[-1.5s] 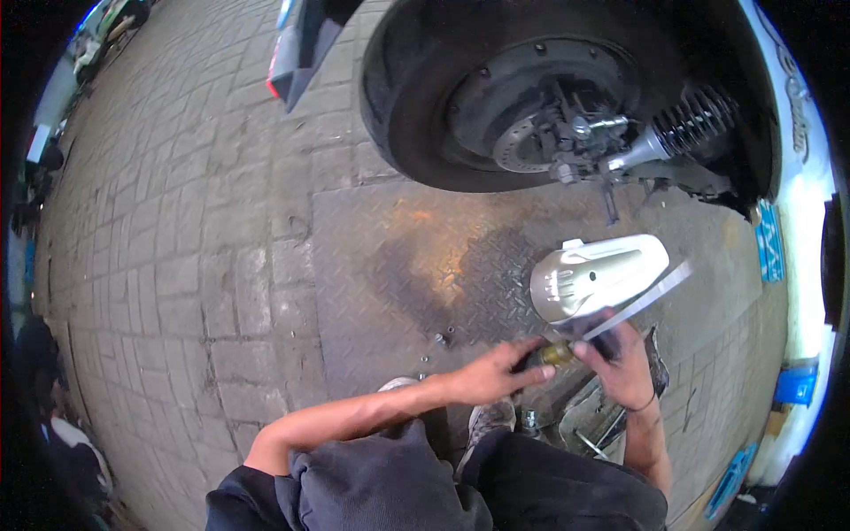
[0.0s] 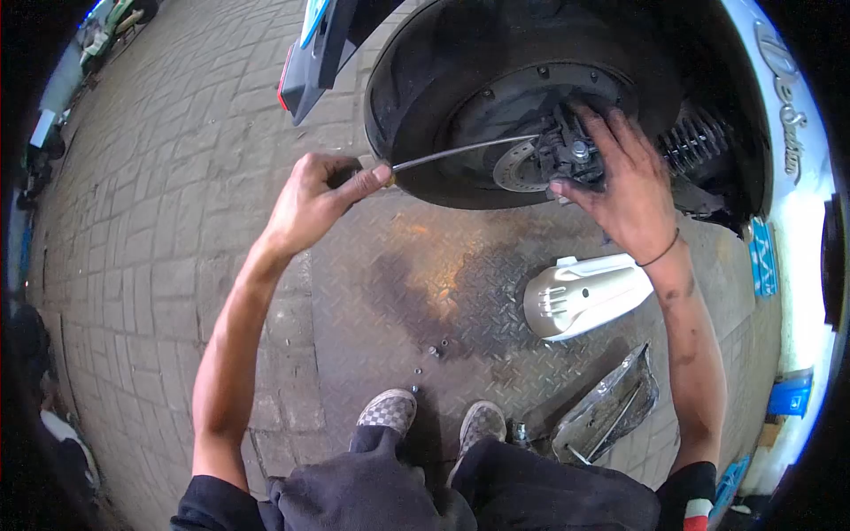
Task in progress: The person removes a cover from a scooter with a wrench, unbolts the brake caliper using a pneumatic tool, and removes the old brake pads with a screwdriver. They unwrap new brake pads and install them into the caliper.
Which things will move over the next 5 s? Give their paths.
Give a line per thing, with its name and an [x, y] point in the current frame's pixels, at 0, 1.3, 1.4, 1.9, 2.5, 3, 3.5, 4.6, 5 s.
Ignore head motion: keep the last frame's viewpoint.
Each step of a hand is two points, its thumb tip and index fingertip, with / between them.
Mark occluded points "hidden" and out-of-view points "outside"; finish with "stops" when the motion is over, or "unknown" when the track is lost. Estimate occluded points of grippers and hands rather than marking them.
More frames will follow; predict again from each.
long screwdriver with yellow and black handle: [422, 161] [406, 191] [415, 182] [431, 155] [430, 146] [439, 167] [425, 167] [423, 311] [423, 311]
left hand: [394, 174]/[364, 195] [368, 214]/[349, 229] [378, 205]/[356, 216] [393, 162]/[374, 181] [311, 111]/[318, 116] [395, 174]/[364, 195] [377, 170]/[363, 178] [448, 123]/[372, 60] [488, 84]/outside
right hand: [564, 186]/[581, 108] [564, 153]/[562, 116] [564, 155]/[562, 118] [561, 154]/[567, 109] [559, 155]/[562, 110] [562, 153]/[571, 101] [567, 164]/[558, 114] [554, 162]/[541, 119] [567, 155]/[560, 113]

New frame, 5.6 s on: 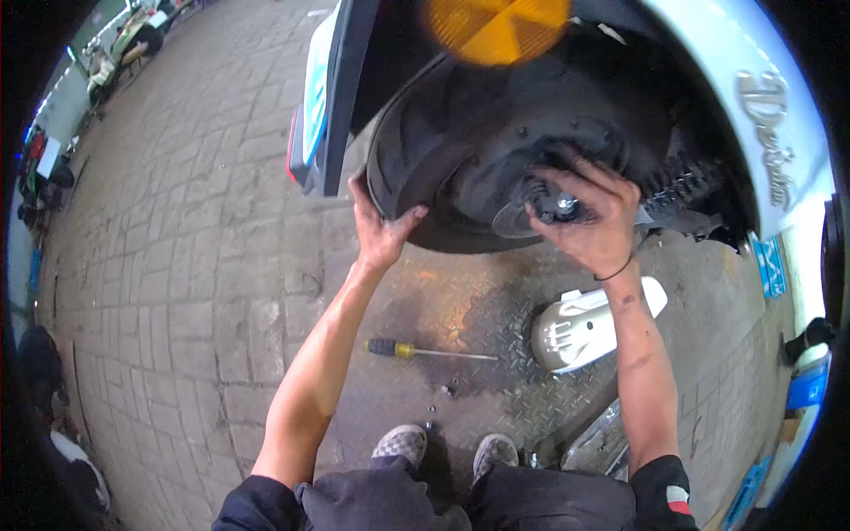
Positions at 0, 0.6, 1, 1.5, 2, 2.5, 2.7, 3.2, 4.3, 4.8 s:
long screwdriver with yellow and black handle: [428, 352] [428, 352] [428, 352] [428, 352] [428, 352] [428, 352] [428, 352] [428, 352] [428, 352] [489, 342]
black brake caliper: [558, 199] [604, 181] [639, 244] [611, 287] [624, 293] [630, 296] [626, 297] [648, 287] [645, 281] [661, 277]
left hand: [428, 208]/[368, 168] [428, 209]/[375, 163] [536, 263]/[548, 256] [578, 241]/[581, 237] [621, 225]/[614, 237] [624, 252]/[640, 258] [620, 250]/[627, 252] [641, 248]/[652, 258] [654, 245]/[656, 252] [674, 244]/[665, 252]
right hand: [540, 210]/[538, 171] [567, 177]/[588, 134] [671, 266]/[670, 210] [656, 314]/[656, 276] [671, 303]/[656, 274] [667, 301]/[638, 283] [667, 299]/[637, 284] [679, 290]/[655, 277] [476, 398]/[470, 379] [430, 368]/[407, 350]

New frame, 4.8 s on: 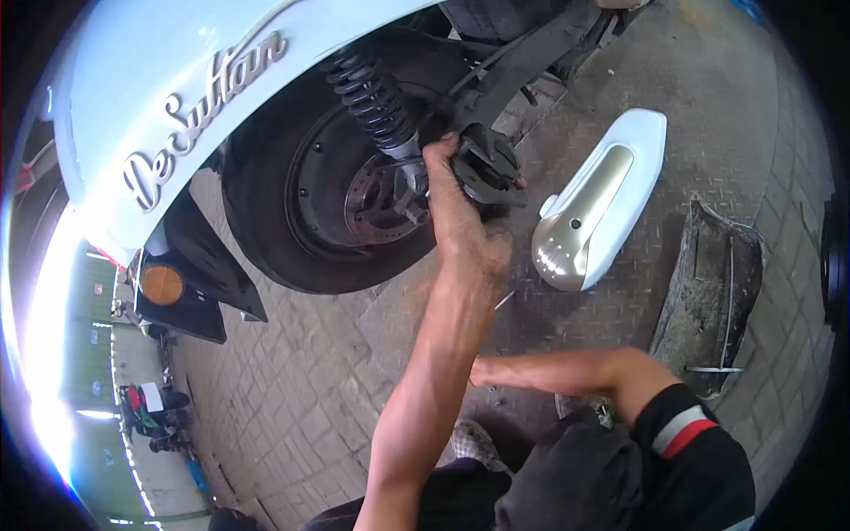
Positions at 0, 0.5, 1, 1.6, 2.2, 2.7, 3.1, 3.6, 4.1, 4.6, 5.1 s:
long screwdriver with yellow and black handle: [499, 305] [676, 264] [611, 257] [597, 258] [589, 266] [598, 282] [593, 279] [539, 318] [531, 322] [525, 324] [522, 320]
black brake caliper: [483, 166] [485, 157] [482, 161] [486, 159] [480, 177] [471, 200] [472, 203] [469, 202] [467, 210] [467, 218] [469, 223]
left hand: [443, 133]/[469, 137] [440, 133]/[469, 127] [440, 132]/[467, 130] [443, 136]/[470, 137] [466, 163]/[475, 151] [459, 189]/[476, 176] [453, 192]/[482, 179] [439, 180]/[457, 171] [440, 203]/[478, 182] [443, 211]/[480, 195] [445, 218]/[483, 194]
right hand: [418, 370]/[401, 365] [726, 285]/[719, 229] [643, 343]/[648, 292] [625, 336]/[624, 296] [620, 345]/[613, 277] [670, 364]/[625, 282] [679, 369]/[640, 284] [602, 388]/[580, 307] [643, 411]/[584, 299] [648, 409]/[585, 299] [661, 408]/[592, 299]

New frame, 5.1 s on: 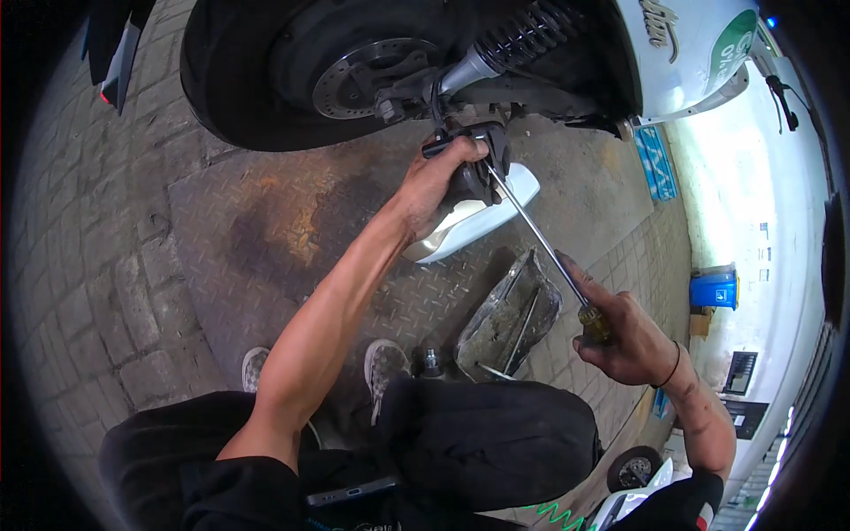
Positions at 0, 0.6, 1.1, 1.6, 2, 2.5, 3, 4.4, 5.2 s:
long screwdriver with yellow and black handle: [552, 256] [553, 254] [551, 250] [564, 239] [561, 242] [453, 323] [382, 291] stops
black brake caliper: [475, 161] [474, 163] [474, 163] [501, 148] [484, 156] [492, 160] [474, 170] [485, 170] [495, 166]
L-shaped hex key: hidden hidden hidden hidden hidden hidden [522, 295] [537, 191] [533, 155]
left hand: [478, 145]/[493, 150] [476, 145]/[493, 151] [477, 147]/[493, 151] [495, 131]/[510, 137] [478, 142]/[500, 144] [486, 136]/[497, 139] [467, 136]/[493, 140] [476, 135]/[494, 147] [494, 140]/[500, 143]
right hand: [587, 346]/[564, 265] [593, 341]/[567, 264] [591, 340]/[564, 262] [585, 343]/[582, 260] [606, 336]/[576, 246] [458, 359]/[461, 339] [507, 314]/[508, 306] [533, 181]/[534, 182] [531, 155]/[532, 159]

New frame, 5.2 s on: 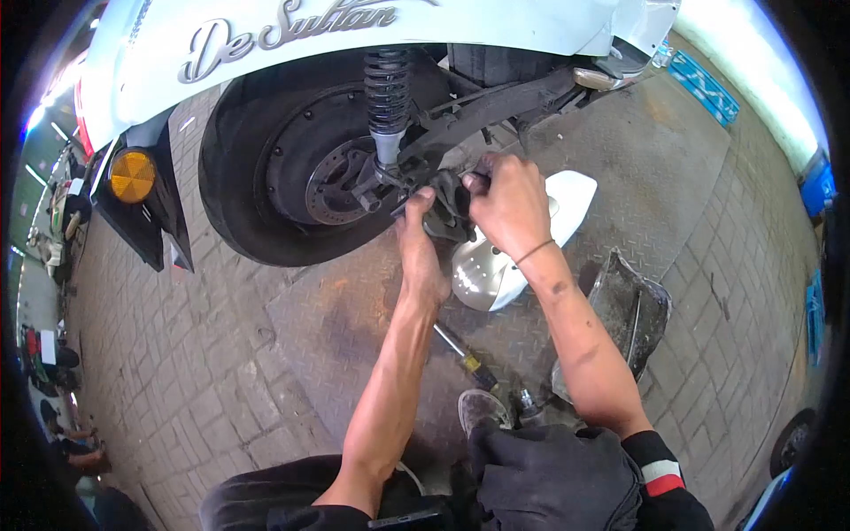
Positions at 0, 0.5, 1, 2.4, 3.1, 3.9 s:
black brake caliper: [445, 207] [408, 219] [419, 228] stops
L-shaped hex key: [478, 175] [454, 192] [473, 212] [470, 228] [486, 229] [477, 205]
left hand: [418, 190]/[447, 183] [371, 190]/[423, 190] [396, 196]/[436, 205] [401, 201]/[435, 214] [396, 201]/[431, 212] [397, 200]/[432, 207]
right hand: [473, 177]/[481, 179] [437, 197]/[447, 184] [475, 202]/[459, 181] [495, 246]/[472, 244] [512, 237]/[505, 233] [456, 203]/[469, 203]

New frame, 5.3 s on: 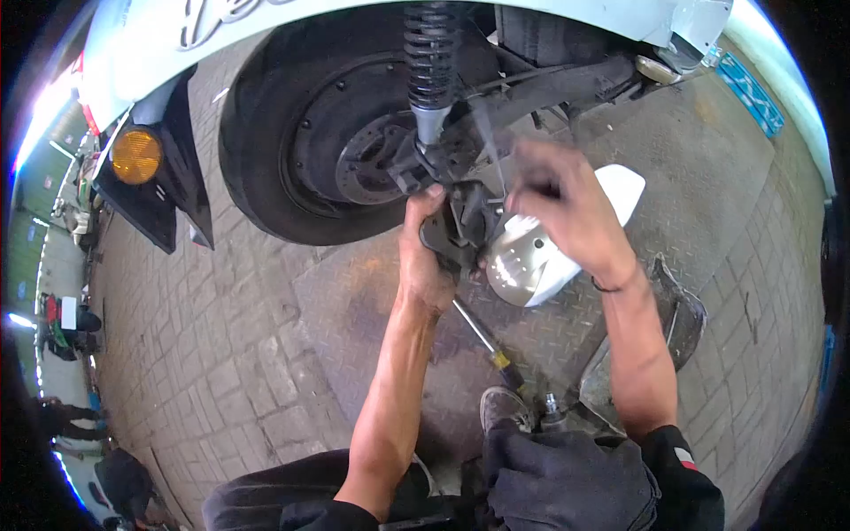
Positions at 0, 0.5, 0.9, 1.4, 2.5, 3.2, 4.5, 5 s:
L-shaped hex key: [497, 166] [518, 229] [525, 169] [517, 206] [503, 176] [500, 207] [509, 216] [520, 203]
right hand: [515, 221]/[501, 193] [564, 260]/[524, 245] [575, 209]/[547, 185] [560, 229]/[517, 212] [507, 215]/[515, 182] [483, 213]/[498, 197] [488, 223]/[510, 220] [500, 213]/[522, 226]

